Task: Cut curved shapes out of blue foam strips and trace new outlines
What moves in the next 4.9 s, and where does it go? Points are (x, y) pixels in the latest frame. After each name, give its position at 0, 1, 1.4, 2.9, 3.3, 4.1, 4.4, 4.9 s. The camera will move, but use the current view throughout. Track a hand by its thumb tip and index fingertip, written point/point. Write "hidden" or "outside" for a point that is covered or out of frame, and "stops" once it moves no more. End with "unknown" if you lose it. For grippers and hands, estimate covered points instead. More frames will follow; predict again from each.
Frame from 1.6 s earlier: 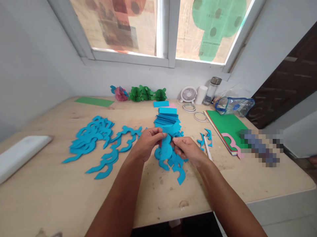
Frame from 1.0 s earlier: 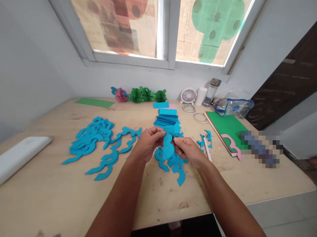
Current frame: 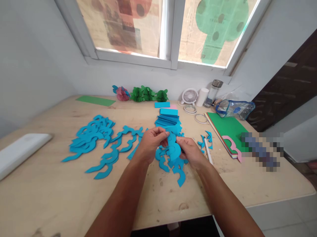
blue foam strip with curved edges: (173, 147) (171, 149) (168, 149) (164, 151) (164, 152) (169, 140) (167, 145) (166, 149)
left hand: (171, 134)/(167, 138) (172, 134)/(167, 138) (171, 135)/(167, 138) (173, 137)/(168, 140) (174, 138)/(169, 140) (166, 128)/(163, 128) (174, 135)/(171, 132) (178, 136)/(175, 139)

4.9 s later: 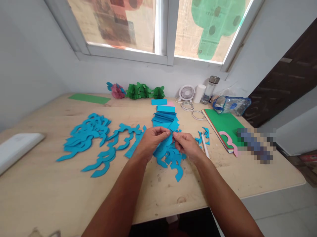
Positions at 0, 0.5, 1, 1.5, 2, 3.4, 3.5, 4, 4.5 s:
blue foam strip with curved edges: (163, 145) (162, 146) (163, 146) (163, 145) (170, 135) (170, 125) stops
left hand: (174, 133)/(171, 136) (173, 133)/(171, 137) (174, 133)/(171, 137) (172, 131)/(168, 135) (169, 128)/(164, 131) (169, 126)/(166, 126) stops
right hand: (173, 132)/(174, 143) (173, 132)/(174, 143) (173, 132)/(173, 144) (175, 129)/(174, 140) (170, 137)/(175, 140) (176, 128)/(171, 138) stops

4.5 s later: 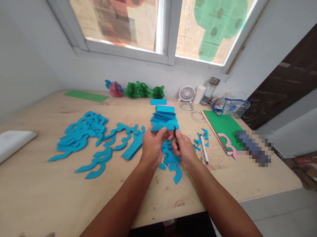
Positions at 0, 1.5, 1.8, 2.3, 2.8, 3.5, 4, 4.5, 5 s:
blue foam strip with curved edges: (170, 126) (168, 127) (168, 128) (168, 127) (163, 127) (163, 126) stops
left hand: (170, 127)/(167, 127) (168, 128)/(164, 127) (168, 128)/(165, 128) (169, 127)/(166, 130) (172, 131)/(168, 140) (171, 131)/(166, 137) (169, 129)/(162, 135) stops
right hand: (176, 129)/(171, 139) (174, 130)/(170, 141) (174, 130)/(170, 141) (175, 130)/(170, 140) (173, 131)/(168, 142) (172, 132)/(168, 143) stops

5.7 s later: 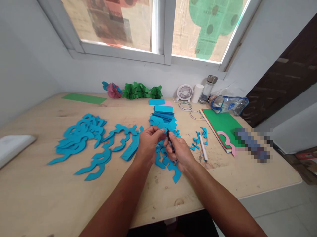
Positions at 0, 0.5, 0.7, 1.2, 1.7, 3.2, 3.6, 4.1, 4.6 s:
blue foam strip with curved edges: (161, 124) (162, 123) (163, 123) (164, 123) (165, 123) (167, 125) (168, 125) (170, 125) (170, 126)

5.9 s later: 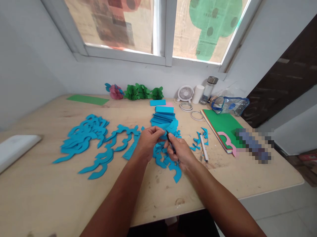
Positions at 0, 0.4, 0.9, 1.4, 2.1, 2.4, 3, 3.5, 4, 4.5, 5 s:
small black scissors: (169, 139) (169, 140) (169, 140) (169, 140) (169, 140) (170, 139) (183, 129) (180, 130) (180, 131) (188, 130) (170, 136)
left hand: (167, 132)/(163, 136) (168, 134)/(163, 137) (167, 134)/(162, 138) (166, 133)/(162, 137) (166, 134)/(163, 137) (167, 133)/(164, 137) (175, 136)/(171, 136) (173, 134)/(170, 137) (168, 132)/(164, 134) (166, 129)/(162, 131) (164, 127)/(161, 128)
right hand: (168, 132)/(165, 146) (168, 132)/(165, 147) (168, 133)/(165, 147) (167, 133)/(165, 148) (167, 133)/(166, 148) (168, 132)/(166, 147) (176, 130)/(179, 136) (172, 135)/(177, 139) (172, 134)/(175, 137) (184, 126)/(180, 128) (170, 133)/(167, 142)

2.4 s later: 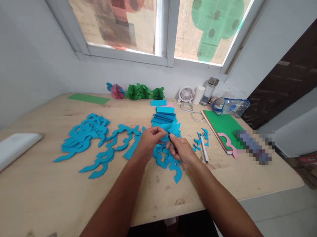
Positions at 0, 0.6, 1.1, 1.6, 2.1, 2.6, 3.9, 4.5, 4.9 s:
small black scissors: (171, 140) (184, 130) (181, 130) (181, 131) (188, 131) (171, 136) stops
left hand: (168, 134)/(165, 137) (176, 137)/(172, 136) (174, 135)/(170, 137) (169, 132)/(165, 134) (167, 130)/(163, 131) (166, 127)/(162, 128) (171, 130)/(168, 134) stops
right hand: (169, 132)/(167, 147) (177, 131)/(179, 137) (173, 135)/(178, 139) (173, 135)/(176, 137) (185, 126)/(181, 129) (171, 133)/(168, 142) (174, 131)/(172, 146) stops

